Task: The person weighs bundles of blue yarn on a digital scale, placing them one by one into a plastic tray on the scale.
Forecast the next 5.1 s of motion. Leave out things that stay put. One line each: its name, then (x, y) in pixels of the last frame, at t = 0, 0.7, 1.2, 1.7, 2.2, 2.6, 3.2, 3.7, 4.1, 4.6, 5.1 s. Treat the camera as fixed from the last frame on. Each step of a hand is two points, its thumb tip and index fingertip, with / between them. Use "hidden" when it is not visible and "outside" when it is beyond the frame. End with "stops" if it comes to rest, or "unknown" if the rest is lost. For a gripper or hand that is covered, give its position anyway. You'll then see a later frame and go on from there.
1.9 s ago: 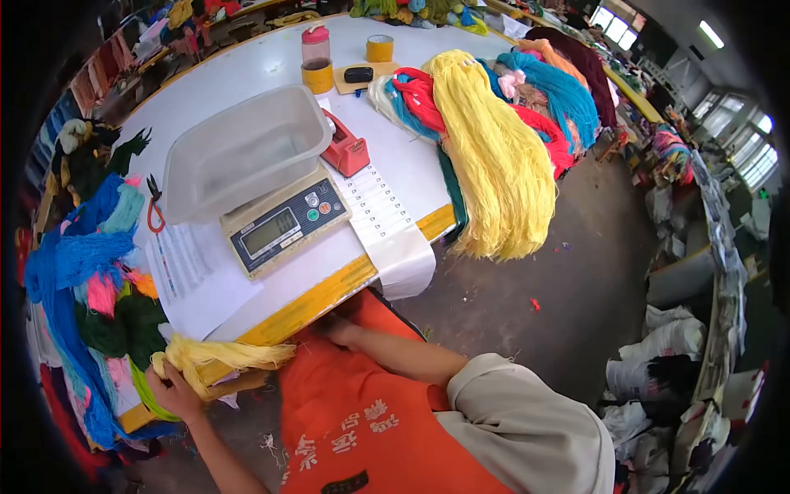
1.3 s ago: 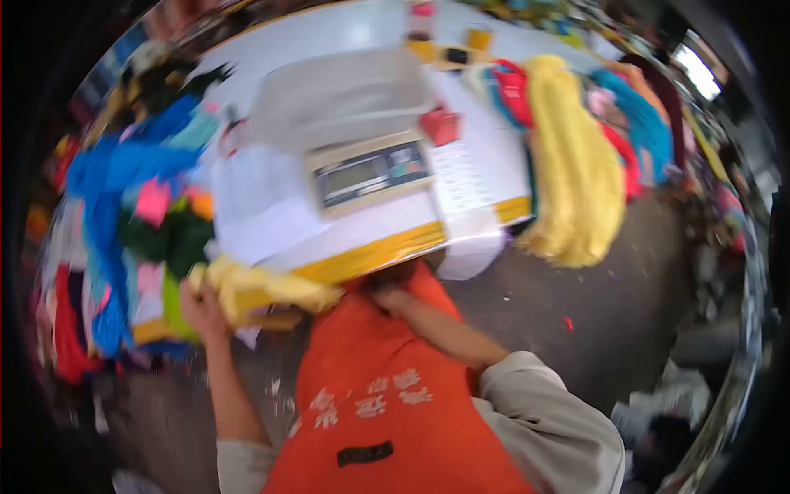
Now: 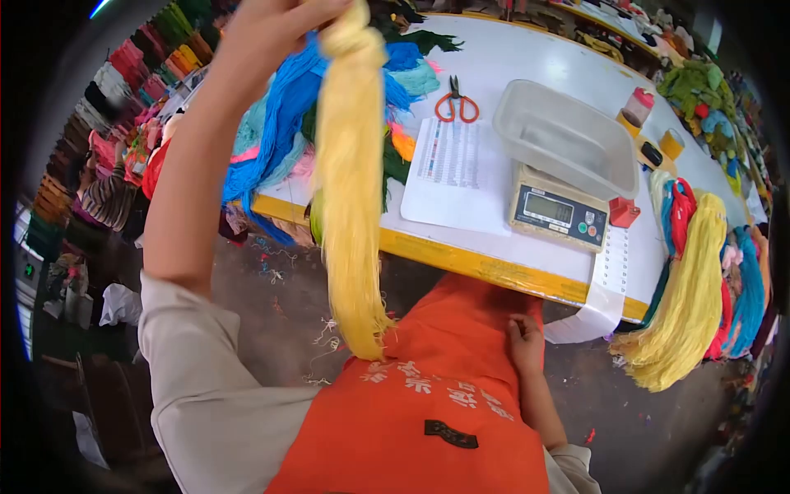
small knotted yellow yarn bundle: (351, 179) (519, 66) stops
large blue yarn skein: (286, 105) (286, 105) (309, 61) (280, 54) (157, 110) (329, 323) (209, 311) (309, 281) (457, 261) (446, 251) (409, 282)
left hand: (337, 2)/(333, 5) (421, 69)/(413, 49) (315, 61)/(294, 42) (280, 28)/(282, 33) (101, 151)/(97, 95) (269, 416)/(273, 336) (135, 474)/(169, 386) (273, 435)/(358, 298) (501, 315)/(522, 245) (491, 280)/(491, 275) (384, 282)/(389, 290)
right hand: (513, 324)/(514, 319) (528, 310)/(531, 304) (525, 308)/(527, 304) (525, 309)/(526, 301) (344, 334)/(324, 298) (263, 370)/(236, 320) (325, 420)/(309, 392) (353, 378)/(364, 347) (489, 317)/(495, 311) (490, 294)/(498, 290) (558, 297)/(549, 304)

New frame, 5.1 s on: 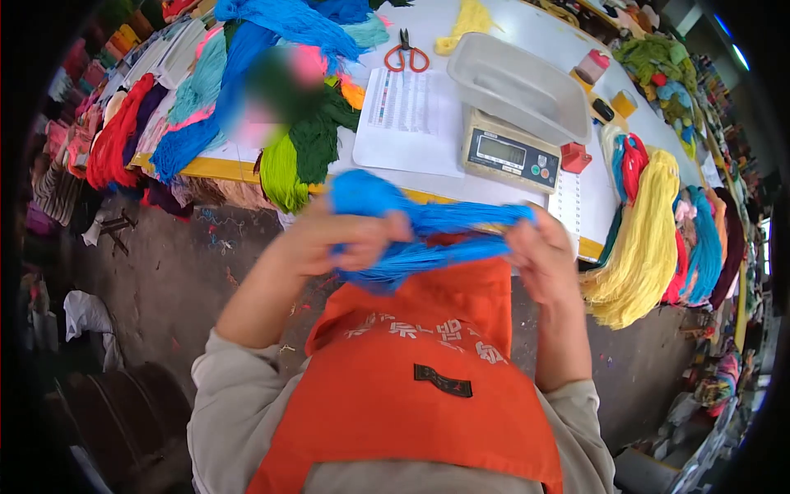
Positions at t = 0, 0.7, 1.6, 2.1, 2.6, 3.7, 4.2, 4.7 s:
large blue yarn skein: (370, 222) (186, 219) (268, 183) (314, 173) (315, 176) (343, 214) (473, 257) (439, 241)
thin blue yarn bundle: (481, 228) (527, 313) (677, 191) (602, 59) (542, 103) (599, 144) (544, 291) (526, 281)
left hand: (354, 214)/(359, 224) (104, 181)/(107, 177) (296, 135)/(305, 137) (350, 151)/(351, 155) (357, 160)/(366, 168) (292, 192)/(344, 143) (523, 305)/(550, 272) (487, 257)/(496, 250)
right hand: (526, 223)/(516, 232) (611, 319)/(607, 328) unknown

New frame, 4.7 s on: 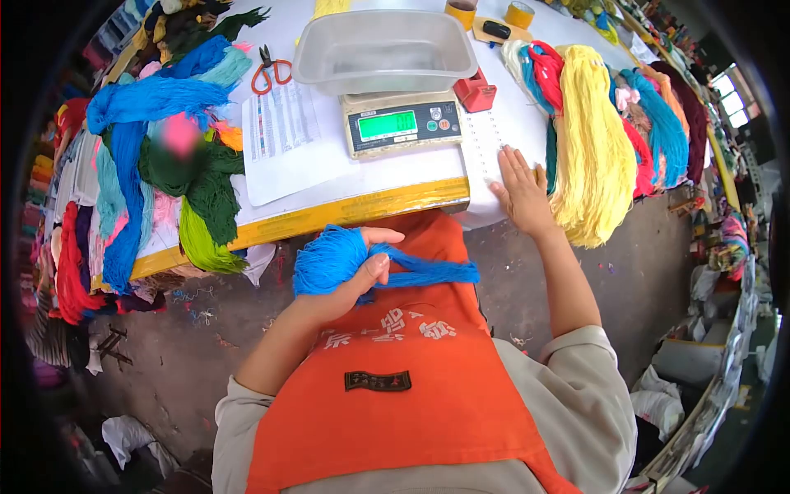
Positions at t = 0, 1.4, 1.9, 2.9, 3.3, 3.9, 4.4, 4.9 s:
large blue yarn skein: (331, 262) (350, 261) (339, 261) (337, 263) (336, 264) (332, 266) (333, 278) (334, 269)
thin blue yarn bundle: (432, 270) (440, 266) (412, 270) (405, 278) (405, 281) (395, 285) (403, 282) (402, 279)
small white label sticker: hidden (458, 237) (407, 252) (393, 250) (392, 248) (391, 240) (393, 244) (396, 260)
left hand: (386, 257)/(398, 241) (411, 267)/(416, 235) (405, 262)/(403, 215) (406, 260)/(409, 222) (398, 262)/(402, 220) (389, 266)/(389, 212) (394, 268)/(395, 240) (393, 262)/(389, 260)
right hand: (495, 186)/(506, 154) (483, 226)/(484, 222) (410, 248)/(413, 240) (402, 246)/(403, 243) (398, 246)/(397, 238) (390, 251)/(379, 235) (400, 244)/(394, 226) (397, 244)/(393, 229)

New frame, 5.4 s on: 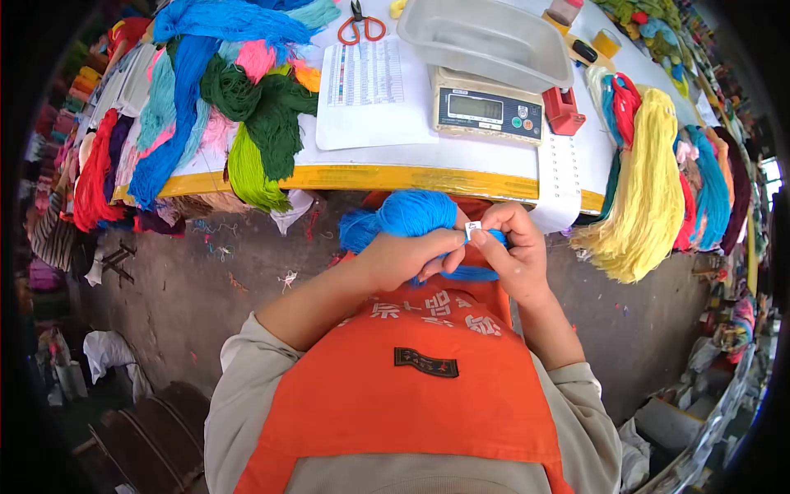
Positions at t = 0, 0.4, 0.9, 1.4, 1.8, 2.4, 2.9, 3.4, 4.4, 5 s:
large blue yarn skein: (407, 215) (398, 214) (360, 206) (210, 200) (343, 154) (367, 179) (307, 194) (213, 195) (292, 232) (357, 240)
thin blue yarn bundle: (488, 247) (479, 240) (459, 232) (419, 255) (425, 277) stops
thin blue yarn bundle: hidden hidden hidden hidden hidden hidden (470, 207) (518, 235) (460, 257) (460, 248)
small white label sticker: (473, 230) (470, 222) (424, 216) (449, 272) stops
left hand: (464, 234)/(465, 248) (465, 220)/(468, 225) (415, 210)/(419, 212) (233, 179)/(248, 181) (350, 186)/(441, 117) (427, 200)/(435, 186) (305, 154)/(306, 176) (109, 156)/(109, 163) (283, 213)/(295, 197) (389, 248)/(385, 240)
right hand: (474, 238)/(480, 228) (468, 232)/(476, 213) (483, 244)/(482, 239) (515, 284)/(512, 273) (408, 202)/(408, 168) (449, 194)/(452, 188) (514, 201)/(504, 214) (605, 238)/(599, 250) (508, 259)/(498, 255) (416, 260)/(432, 262)

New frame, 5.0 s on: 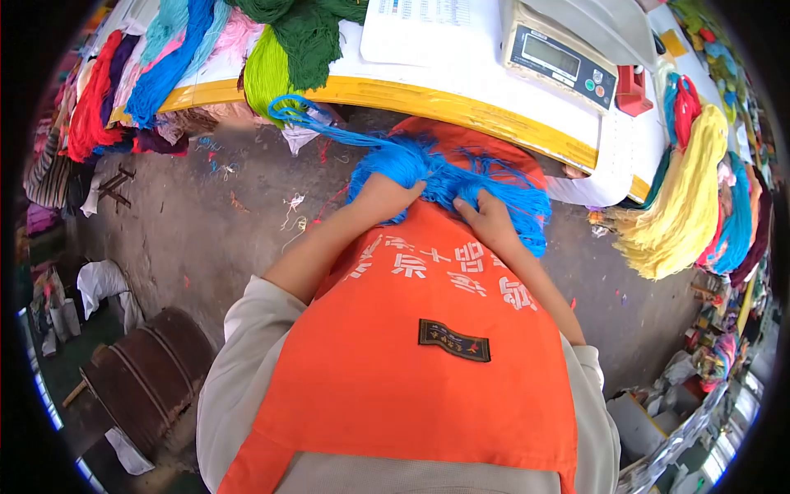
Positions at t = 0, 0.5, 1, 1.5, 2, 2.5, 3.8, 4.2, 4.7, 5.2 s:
large blue yarn skein: (389, 169) (388, 156) (364, 141) (226, 146) (163, 172) (151, 182) (315, 64) (318, 67) (458, 113) (471, 130)
thin blue yarn bundle: (504, 200) (489, 198) (495, 205) (569, 217) (582, 248) (610, 264) (601, 4) (595, 12) stops
left hand: (425, 185)/(421, 175) (420, 166)/(412, 159) (384, 135)/(379, 130) (189, 119)/(194, 130) (120, 144)/(120, 154) (101, 167)/(106, 185) (372, 36)/(374, 49) (374, 37)/(377, 51) (505, 130)/(505, 139) (528, 159)/(535, 154)
right hand: (454, 203)/(469, 208) (495, 202)/(492, 206) (527, 223)/(498, 198) (679, 248)/(668, 240) (692, 269)/(685, 271) (711, 303)/(702, 314) unknown

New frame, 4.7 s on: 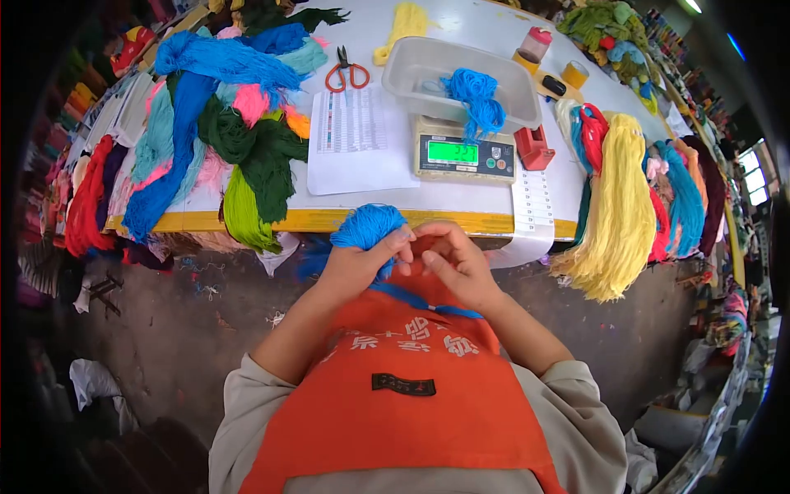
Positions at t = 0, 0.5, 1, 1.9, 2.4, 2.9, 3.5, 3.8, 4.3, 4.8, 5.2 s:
large blue yarn skein: (368, 231) (379, 240) (387, 243) (376, 251) (361, 237) (369, 226) (378, 228) (374, 225) (280, 234) (167, 262) (146, 239)
thin blue yarn bundle: hidden hidden hidden hidden hidden hidden hidden hidden (442, 244) (508, 283) (512, 284)
left hand: (400, 234)/(405, 240) (416, 250)/(424, 244) (426, 254)/(432, 250) (409, 253)/(414, 256) (383, 219)/(398, 227) (385, 216)/(416, 216) (409, 228)/(421, 228) (405, 238)/(407, 234) (247, 211)/(250, 210) (87, 229)/(90, 230) (115, 203)/(119, 207)
right hand: (428, 258)/(424, 235) (420, 270)/(416, 258) (435, 254)/(430, 256) (422, 251)/(422, 253) (426, 228)/(423, 231) (440, 210)/(439, 206) (419, 234)/(418, 235) (419, 236)/(416, 233) (492, 239)/(487, 248) (597, 268)/(592, 276) (572, 261)/(574, 256)

